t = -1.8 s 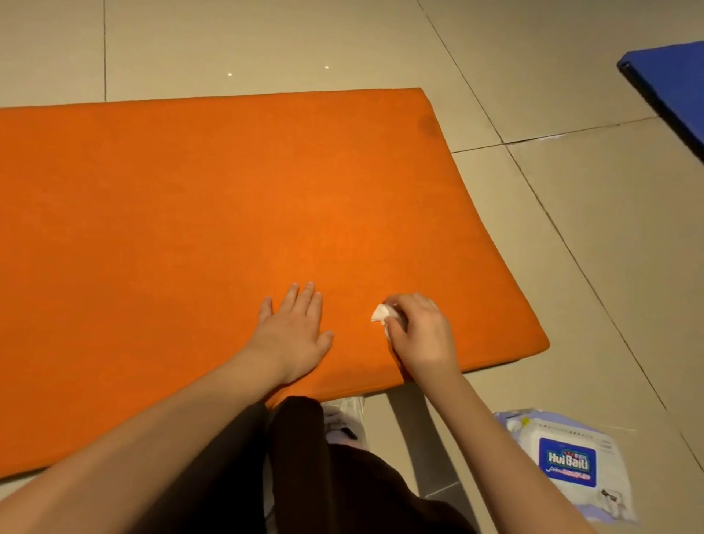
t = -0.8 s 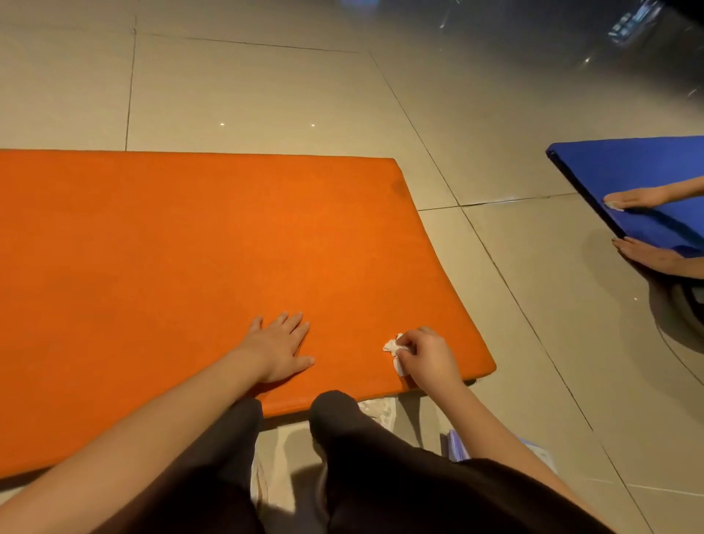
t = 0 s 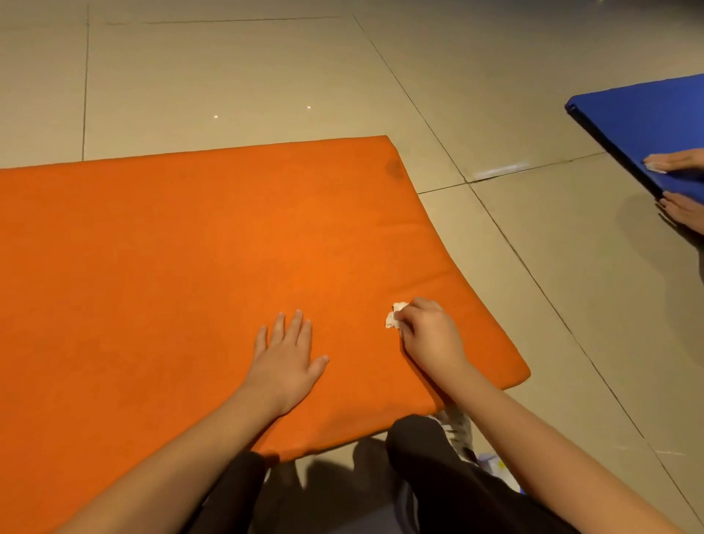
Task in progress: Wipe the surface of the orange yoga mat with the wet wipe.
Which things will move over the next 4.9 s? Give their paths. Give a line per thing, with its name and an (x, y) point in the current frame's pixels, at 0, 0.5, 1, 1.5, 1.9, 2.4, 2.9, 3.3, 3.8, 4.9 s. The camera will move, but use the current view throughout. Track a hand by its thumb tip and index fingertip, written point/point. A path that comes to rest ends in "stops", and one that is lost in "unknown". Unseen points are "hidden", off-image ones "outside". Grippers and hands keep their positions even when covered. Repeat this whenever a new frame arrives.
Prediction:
white wet wipe: (396, 315) (384, 317) (374, 314) (391, 260) (385, 232) (378, 200) (356, 182) (366, 155) (373, 142) (394, 165)
left hand: (326, 350)/(307, 313) (334, 336)/(315, 302) (337, 316)/(321, 285) (346, 300)/(327, 274) (347, 282)/(330, 263) (345, 248)/(332, 231) (350, 198)/(335, 181) stops
right hand: (404, 322)/(397, 323) (397, 320)/(392, 325) (384, 320)/(377, 318) (400, 267)/(399, 271) (393, 237)/(391, 237) (385, 209)/(383, 207) (365, 190)/(361, 189) (363, 170)/(364, 157) (363, 154)/(374, 136) (386, 175)/(398, 159)

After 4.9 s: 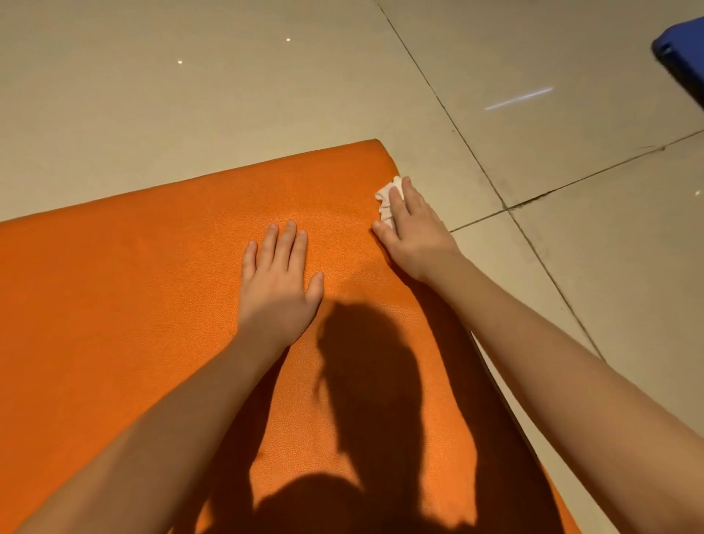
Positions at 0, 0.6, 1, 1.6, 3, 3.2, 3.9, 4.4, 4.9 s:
white wet wipe: (388, 199) (407, 259) (418, 281) (452, 373) outside outside (495, 454) (455, 352) (416, 260)
left hand: (320, 269)/(299, 231) (357, 343)/(333, 308) (376, 368)/(356, 309) (411, 458)/(390, 387) outside/(401, 512) outside/(414, 500) (456, 476)/(430, 404) (420, 392)/(394, 359) (403, 297)/(382, 269)
right hand: (376, 221)/(395, 185) (395, 287)/(410, 246) (408, 304)/(421, 264) (440, 403)/(450, 352) outside/(523, 525) outside/(522, 525) (486, 494)/(492, 417) (455, 380)/(456, 328) (419, 277)/(420, 238)

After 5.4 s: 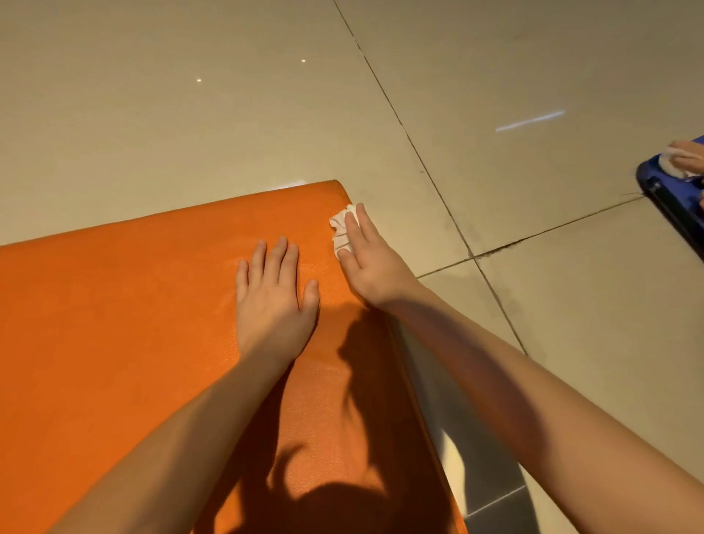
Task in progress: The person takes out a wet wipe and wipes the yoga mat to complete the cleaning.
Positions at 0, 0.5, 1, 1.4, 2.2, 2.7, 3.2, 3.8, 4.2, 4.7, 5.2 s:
white wet wipe: (342, 228) (336, 202) (341, 218) (345, 227) (361, 269) (373, 309) (391, 375) (410, 446) (420, 477) outside outside
left hand: (311, 278)/(288, 244) (310, 276)/(290, 243) (308, 276)/(290, 243) (309, 276)/(289, 244) (310, 278)/(290, 243) (344, 334)/(318, 291) (355, 386)/(333, 332) (370, 450)/(349, 384) outside/(358, 478) outside/(356, 488) outside/(355, 525)
right hand: (340, 245)/(350, 209) (332, 213)/(342, 187) (350, 222)/(346, 206) (353, 225)/(350, 216) (367, 264)/(358, 260) (381, 307)/(372, 300) (404, 378)/(398, 382) (423, 446)/(413, 433) (443, 486)/(432, 480) outside outside

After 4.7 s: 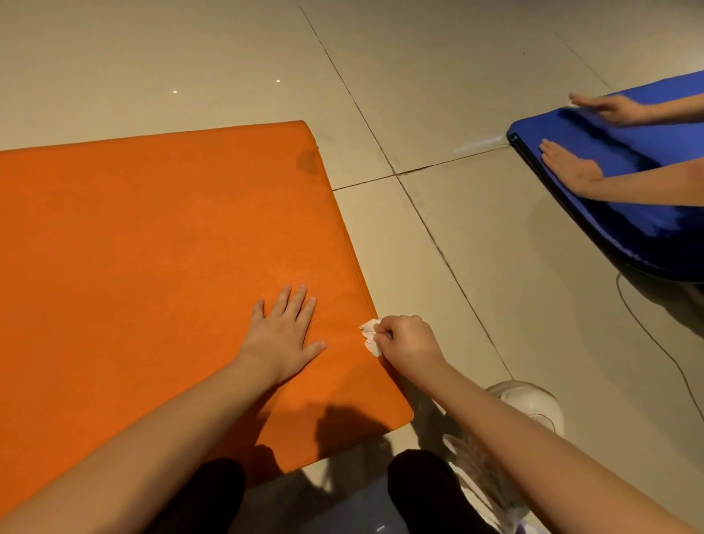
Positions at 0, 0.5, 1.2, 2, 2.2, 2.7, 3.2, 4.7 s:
white wet wipe: (371, 336) (376, 352) (390, 387) (411, 380) (411, 371) (418, 392) (402, 396) (436, 425)
orange yoga mat: (176, 297) (176, 297) (176, 297) (116, 303) (95, 317) (97, 331) (147, 324) (124, 446)
left hand: (327, 338)/(313, 291) (328, 357)/(312, 309) (326, 361)/(313, 317) (338, 457)/(329, 362) (322, 451)/(321, 358) (321, 435)/(322, 361) (340, 447)/(333, 369) (360, 431)/(349, 388)
right hand: (381, 330)/(374, 330) (384, 345)/(384, 349) (396, 375)/(396, 383) (416, 370)/(418, 372) (418, 360)/(417, 361) (424, 384)/(425, 390) (403, 391)/(407, 374) (442, 411)/(443, 404)

